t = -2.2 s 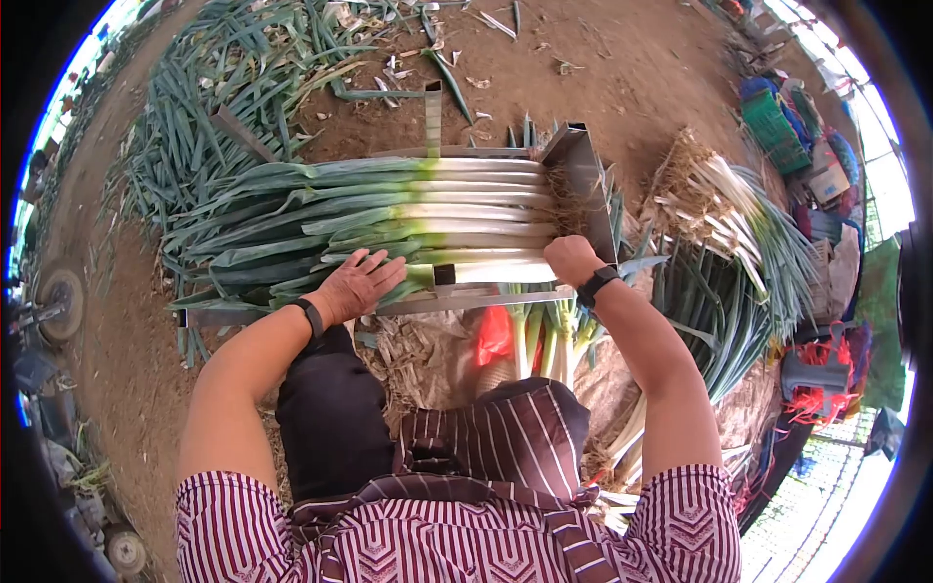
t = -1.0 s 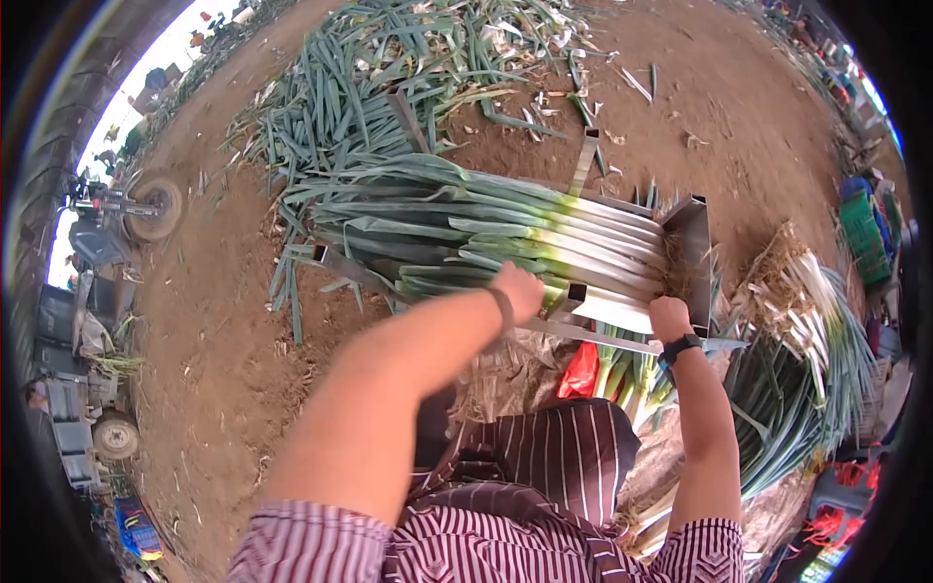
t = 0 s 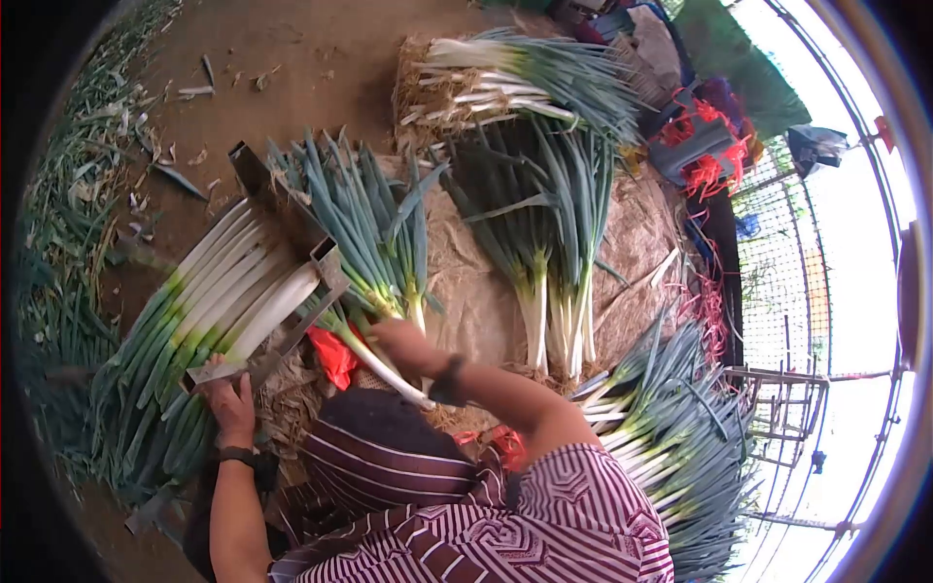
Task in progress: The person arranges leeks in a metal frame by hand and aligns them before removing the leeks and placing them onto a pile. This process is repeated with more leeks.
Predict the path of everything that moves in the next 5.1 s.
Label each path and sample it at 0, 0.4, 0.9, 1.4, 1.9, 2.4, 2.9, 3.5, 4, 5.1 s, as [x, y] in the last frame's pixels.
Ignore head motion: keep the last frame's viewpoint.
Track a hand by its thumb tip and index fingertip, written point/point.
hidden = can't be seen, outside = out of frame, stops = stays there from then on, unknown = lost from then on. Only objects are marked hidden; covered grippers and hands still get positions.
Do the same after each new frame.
thick leek with fanned leaves: [534, 277] [534, 277] [534, 277] [529, 272] [498, 277] [489, 323] [108, 261] [166, 373] [190, 368] [195, 352]
left hand: [243, 376]/[218, 356] [243, 377]/[217, 354] [241, 378]/[216, 355] [243, 381]/[216, 356] [245, 382]/[217, 357] [244, 381]/[228, 365] [236, 385]/[219, 360] [232, 389]/[216, 363] [237, 395]/[220, 364] [228, 390]/[214, 365]
right hand: [377, 343]/[372, 340] [441, 334]/[447, 332] [402, 348]/[409, 332] [527, 300]/[542, 295] [484, 307]/[492, 305] [514, 335]/[501, 323] [198, 300]/[195, 261] [203, 355]/[196, 331] [222, 351]/[219, 337] [224, 339]/[208, 320]

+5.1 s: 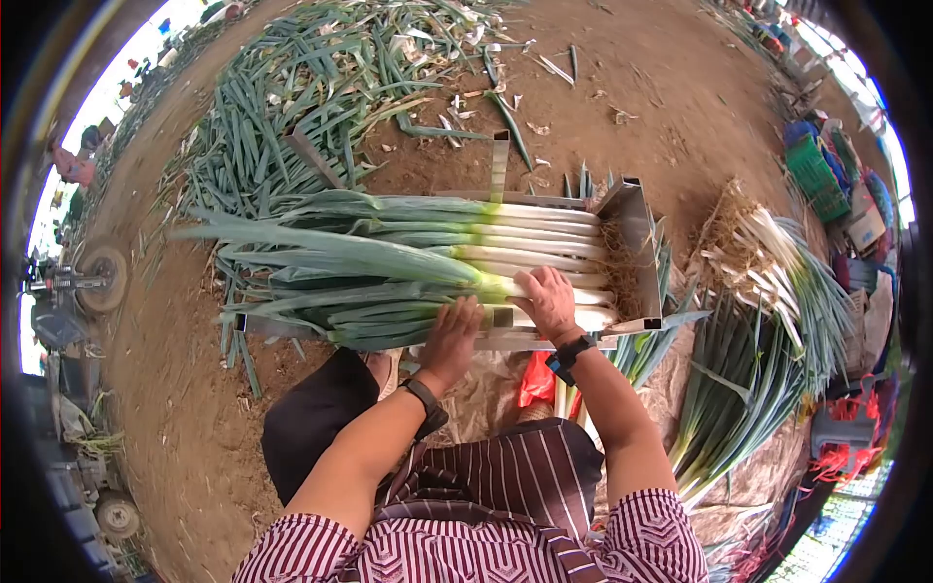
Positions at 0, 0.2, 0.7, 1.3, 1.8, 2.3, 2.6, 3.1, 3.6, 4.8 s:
thick leek with fanned leaves: [474, 281] [466, 287] [454, 290] [473, 288] [459, 282] [459, 282] [459, 282] [459, 282] [459, 282] hidden
leek with white stalk: hidden hidden hidden [725, 481] [725, 481] [715, 485] [729, 468] [743, 454] [771, 425] [441, 270]
left hand: [469, 333]/[481, 307] [470, 334]/[480, 307] [472, 312]/[481, 296] [469, 295]/[466, 290] [462, 299]/[467, 281] [442, 289]/[453, 270] [443, 290]/[454, 271] [446, 289]/[451, 271] [472, 301]/[476, 291] [472, 302]/[470, 298]
right hand: [513, 300]/[519, 277] [513, 308]/[513, 285] [519, 309]/[512, 288] [527, 310]/[538, 295] [564, 345]/[573, 323] [682, 492]/[689, 498] [686, 485]/[691, 491] [709, 448]/[704, 450] [730, 451]/[733, 428] [495, 290]/[476, 278]

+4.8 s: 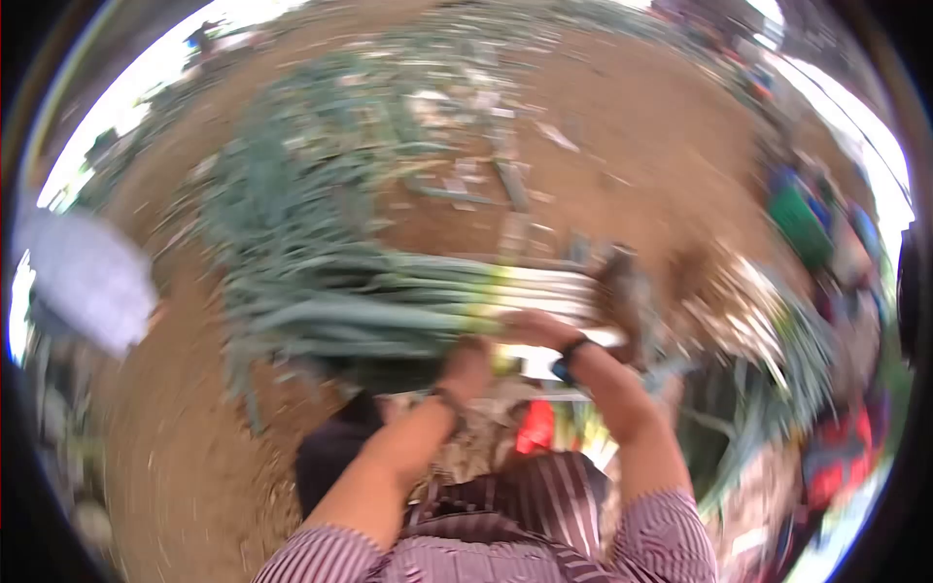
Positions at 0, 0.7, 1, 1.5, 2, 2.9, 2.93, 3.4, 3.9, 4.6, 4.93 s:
leek with white stalk: [464, 324] [483, 323] [467, 326] [472, 337] [496, 340] [503, 342] [503, 342] [503, 342] [503, 342] hidden hidden
leek with long green leaves: [671, 486] [671, 486] [671, 486] [671, 486] [671, 486] [671, 486] [671, 486] [666, 483] [678, 493] [682, 331] [496, 254]
left hand: [483, 354]/[481, 351] [479, 359]/[488, 340] [483, 354]/[490, 344] [481, 365]/[479, 329] [477, 352]/[482, 327] [457, 338]/[465, 315] [459, 339]/[466, 316] [457, 342]/[465, 319] [469, 347]/[477, 323] [486, 362]/[483, 331] [488, 363]/[485, 330]
right hand: [505, 344]/[489, 333] [493, 339]/[486, 314] [494, 343]/[487, 322] [496, 345]/[496, 336] [557, 332]/[558, 333] [678, 515]/[676, 514] [677, 514]/[675, 514] [650, 498]/[656, 501] [651, 515]/[647, 516] [654, 403]/[647, 369] [517, 316]/[511, 287]

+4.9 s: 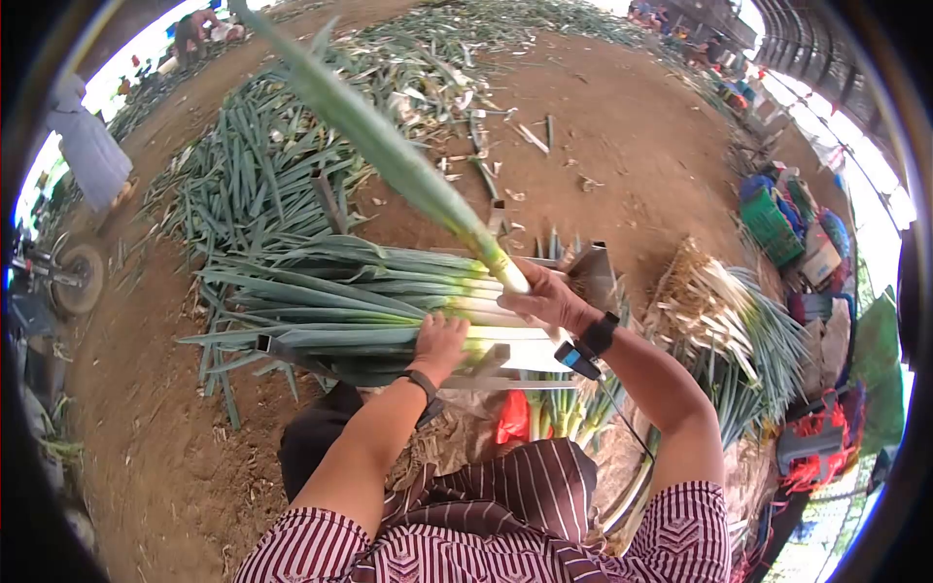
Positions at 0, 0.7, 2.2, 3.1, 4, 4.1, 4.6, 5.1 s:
leek with long green leaves: [481, 245] [461, 313] [465, 319] stops
right hand: [501, 303]/[494, 276] [485, 323]/[483, 297] [483, 330]/[488, 323] [474, 321]/[471, 310] [606, 462]/[603, 462] [615, 478]/[614, 478] [631, 490]/[635, 492] [628, 494]/[634, 498]

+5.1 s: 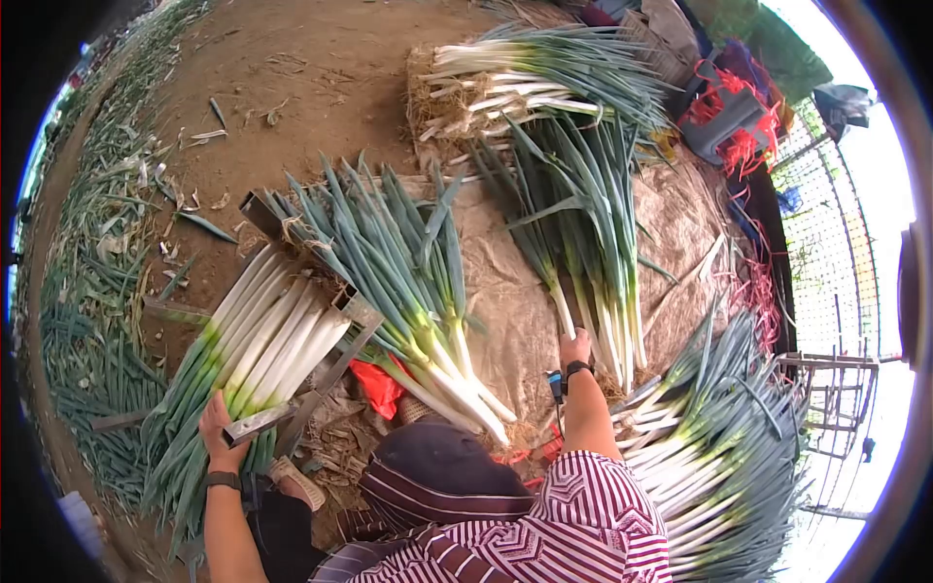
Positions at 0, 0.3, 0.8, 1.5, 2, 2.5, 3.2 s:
slender leek: [579, 286] [579, 286] [579, 286] [553, 288] [561, 248] [493, 235] [41, 226]
left hand: [253, 424]/[218, 392] [252, 420]/[216, 392] [248, 420]/[217, 392] [232, 423]/[221, 396] [257, 423]/[220, 394] [254, 423]/[219, 395] [253, 408]/[227, 386]
right hand: [563, 334]/[575, 330] [571, 334]/[579, 326] [573, 321]/[588, 310] [562, 330]/[565, 326] [541, 309]/[542, 306] [555, 322]/[549, 327] [89, 477]/[104, 457]

